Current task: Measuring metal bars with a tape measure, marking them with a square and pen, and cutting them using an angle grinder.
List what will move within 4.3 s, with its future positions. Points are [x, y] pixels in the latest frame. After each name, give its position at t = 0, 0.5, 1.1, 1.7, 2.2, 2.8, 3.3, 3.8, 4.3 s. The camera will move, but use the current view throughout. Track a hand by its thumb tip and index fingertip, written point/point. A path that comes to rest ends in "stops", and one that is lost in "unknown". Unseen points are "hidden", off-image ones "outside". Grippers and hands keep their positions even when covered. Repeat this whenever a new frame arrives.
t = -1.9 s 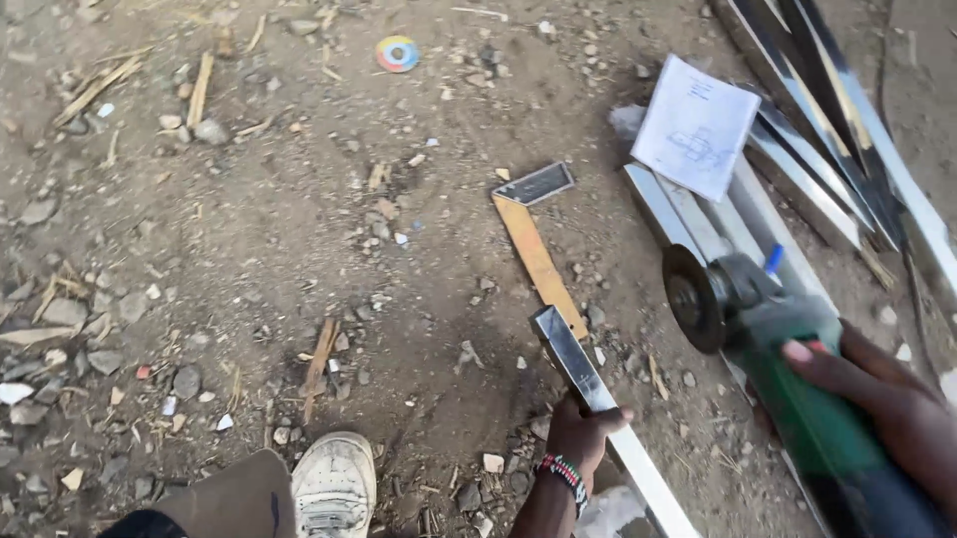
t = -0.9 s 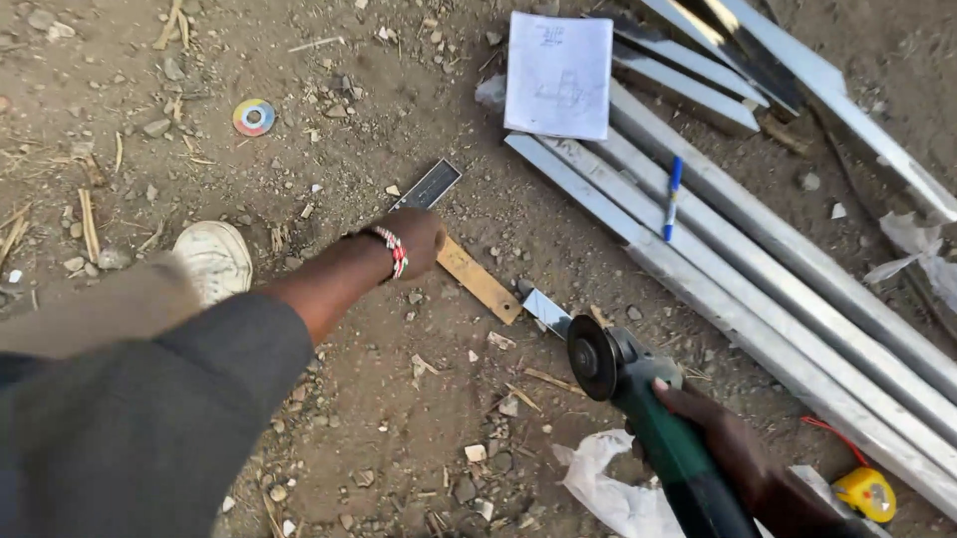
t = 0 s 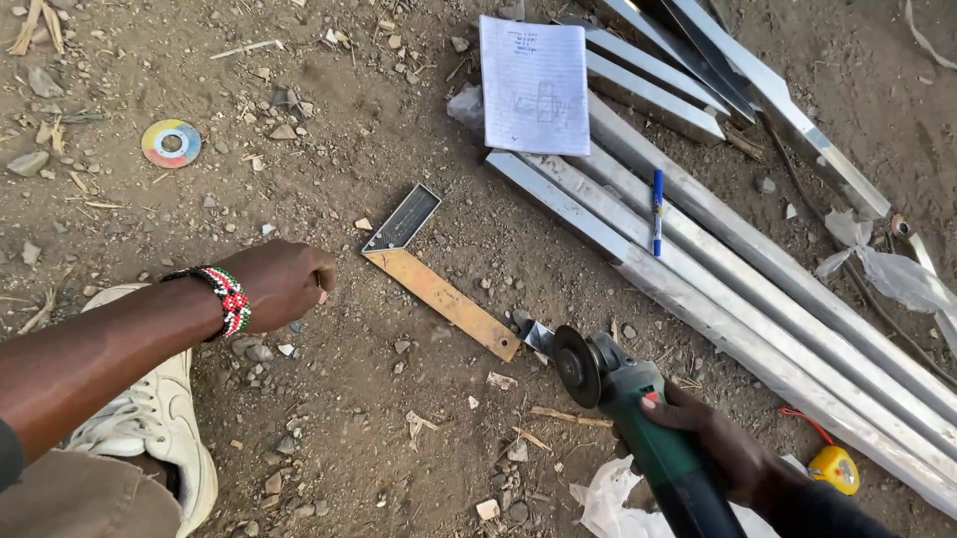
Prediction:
green angle grinder: [646, 424] [646, 418] [630, 426] [617, 399] [611, 380] [616, 389] [610, 386] [604, 369] [598, 363]
left hand: [319, 289]/[327, 301] [311, 283]/[317, 292] [310, 289]/[313, 295] [296, 278]/[305, 288] [294, 269]/[309, 279] [303, 252]/[310, 276] [291, 285]/[310, 278] [292, 263]/[304, 264] [289, 261]/[302, 262]
right hand: [643, 405]/[627, 402] [652, 382]/[627, 429] [622, 390]/[614, 404] [617, 373]/[605, 387] [612, 353]/[602, 368] [615, 365]/[606, 374] [615, 374]/[605, 375] [603, 360]/[608, 349] [590, 335]/[584, 336]

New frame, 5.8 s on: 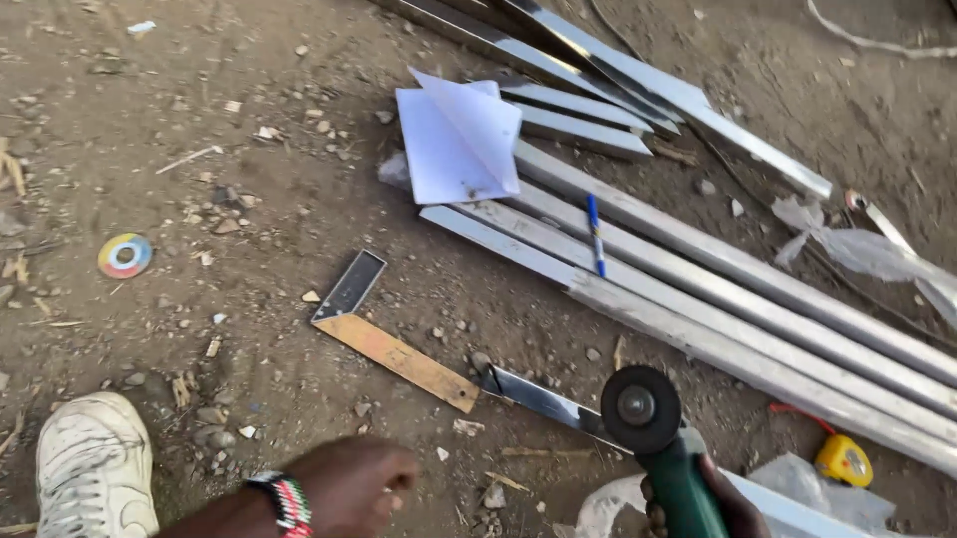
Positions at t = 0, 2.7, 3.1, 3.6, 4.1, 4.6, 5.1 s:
green angle grinder: [668, 463] [562, 419] [566, 397] [556, 403] [548, 406] [566, 403] [555, 405]
left hand: [389, 507]/[395, 502] [678, 465]/[649, 406] [688, 448]/[657, 387] unknown
right hand: [702, 456]/[645, 492] [544, 450]/[525, 375] [554, 427]/[537, 351] [557, 431]/[535, 358] [546, 436]/[525, 364] [566, 436]/[545, 360] [549, 435]/[529, 360]

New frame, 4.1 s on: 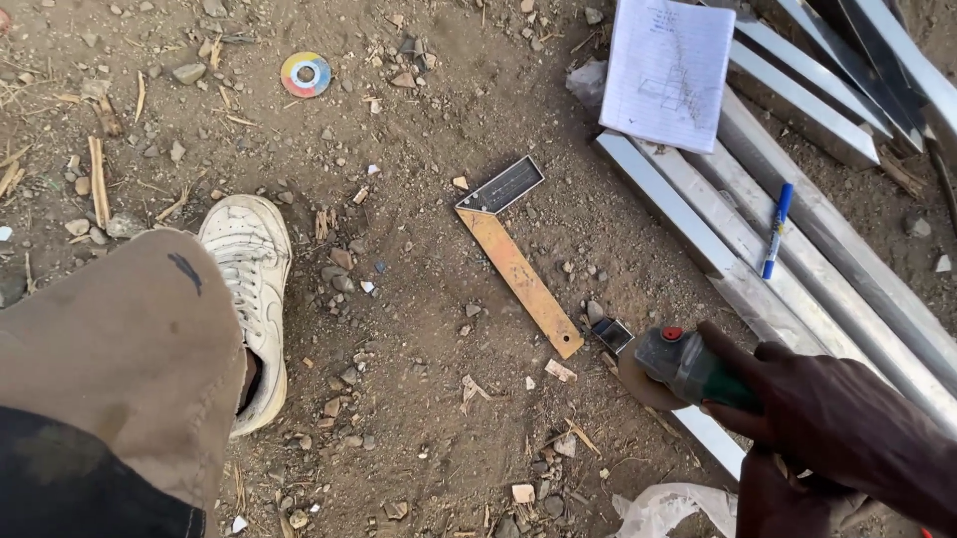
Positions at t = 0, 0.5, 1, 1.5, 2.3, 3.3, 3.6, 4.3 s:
green angle grinder: [718, 380] [726, 384] [712, 381] [690, 366] [847, 440] [576, 255] [564, 259] [539, 260]
right hand: [707, 408]/[700, 327] [732, 417]/[721, 331] [707, 409]/[702, 325] [695, 388]/[677, 315] [830, 429]/[849, 412] outside [801, 446]/[792, 428] outside/[926, 314]

